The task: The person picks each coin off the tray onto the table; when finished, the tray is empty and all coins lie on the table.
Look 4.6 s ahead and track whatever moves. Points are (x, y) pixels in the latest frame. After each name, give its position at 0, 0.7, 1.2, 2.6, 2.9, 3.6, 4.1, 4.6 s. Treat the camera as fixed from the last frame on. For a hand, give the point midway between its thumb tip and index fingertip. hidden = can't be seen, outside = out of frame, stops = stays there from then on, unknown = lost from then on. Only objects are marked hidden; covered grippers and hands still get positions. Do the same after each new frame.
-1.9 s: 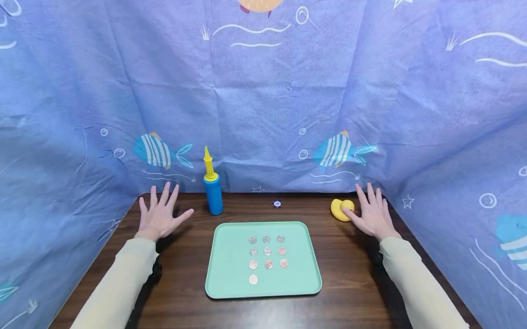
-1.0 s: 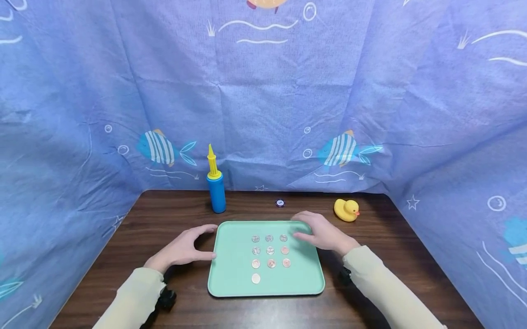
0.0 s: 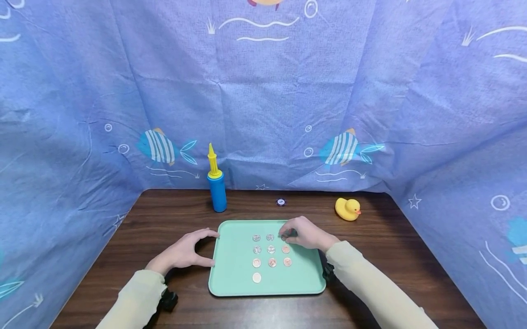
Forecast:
silver coin: (284, 238) (285, 237) (286, 238) (286, 238) (286, 238) (288, 238) (295, 234) (312, 230)
right hand: (282, 240) (284, 241) (283, 241) (286, 242) (285, 241) (288, 241) (295, 237) (312, 231)

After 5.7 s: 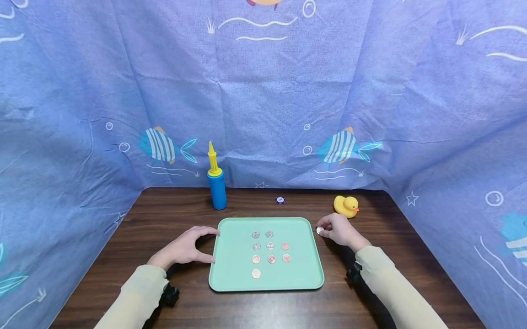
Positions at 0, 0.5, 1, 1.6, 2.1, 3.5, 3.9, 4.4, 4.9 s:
right hand: (319, 232) (319, 232) (313, 227) (288, 226) (273, 231) (266, 236) stops

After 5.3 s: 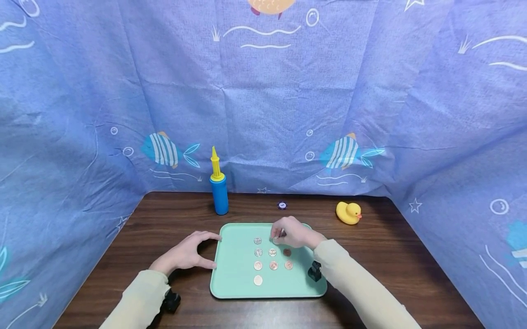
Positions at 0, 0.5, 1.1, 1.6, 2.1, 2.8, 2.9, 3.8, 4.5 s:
silver coin: (276, 239) (294, 236) (323, 232) (331, 238) (330, 238) (331, 236) (330, 236) hidden hidden
right hand: (274, 242) (293, 237) (324, 233) (331, 240) (330, 241) (331, 240) (332, 240) (317, 235) (284, 234)

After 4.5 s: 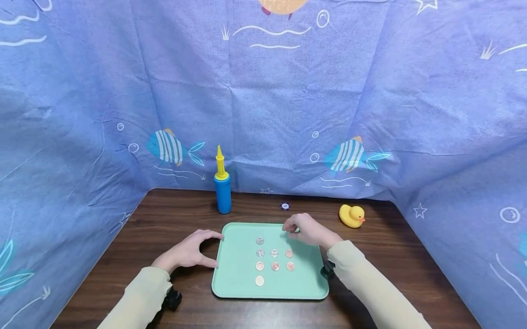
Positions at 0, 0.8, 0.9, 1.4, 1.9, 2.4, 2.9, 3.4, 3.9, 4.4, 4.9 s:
silver coin: (260, 240) (260, 240) (260, 240) (259, 241) (259, 241) (259, 242) (259, 242) (259, 242) (263, 242) (272, 243) (295, 239)
right hand: (287, 235) (260, 242) (258, 243) (257, 244) (258, 244) (258, 245) (258, 245) (257, 245) (260, 245) (272, 245) (295, 241)

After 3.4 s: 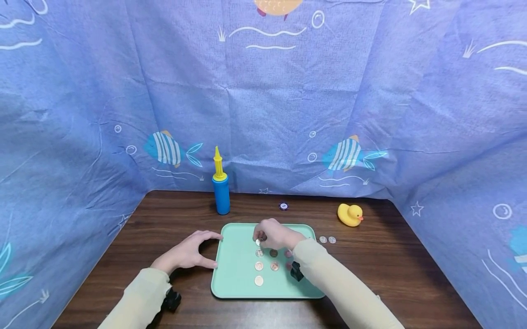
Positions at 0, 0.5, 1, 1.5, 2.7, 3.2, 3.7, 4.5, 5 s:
silver coin: (258, 242) (261, 242) (271, 243) (294, 239) (342, 238) (341, 239) (341, 240) hidden hidden
right hand: (256, 245) (259, 245) (271, 245) (294, 240) (342, 239) (343, 242) (343, 241) (330, 234) (303, 240)

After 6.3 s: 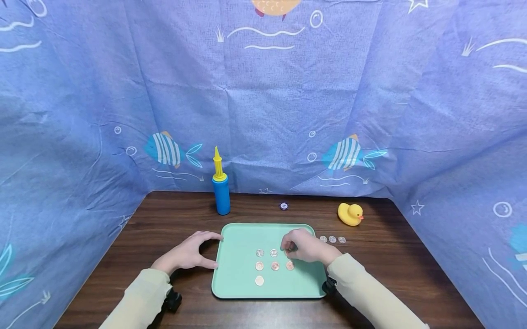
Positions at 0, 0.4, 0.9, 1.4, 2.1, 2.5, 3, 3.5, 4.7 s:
copper-tinted coin: (288, 252) (287, 253) (288, 252) (290, 252) (299, 247) (308, 244) (321, 242) (329, 250) (327, 251)
right hand: (286, 255) (286, 255) (287, 256) (288, 255) (297, 249) (307, 247) (320, 245) (329, 252) (329, 254)

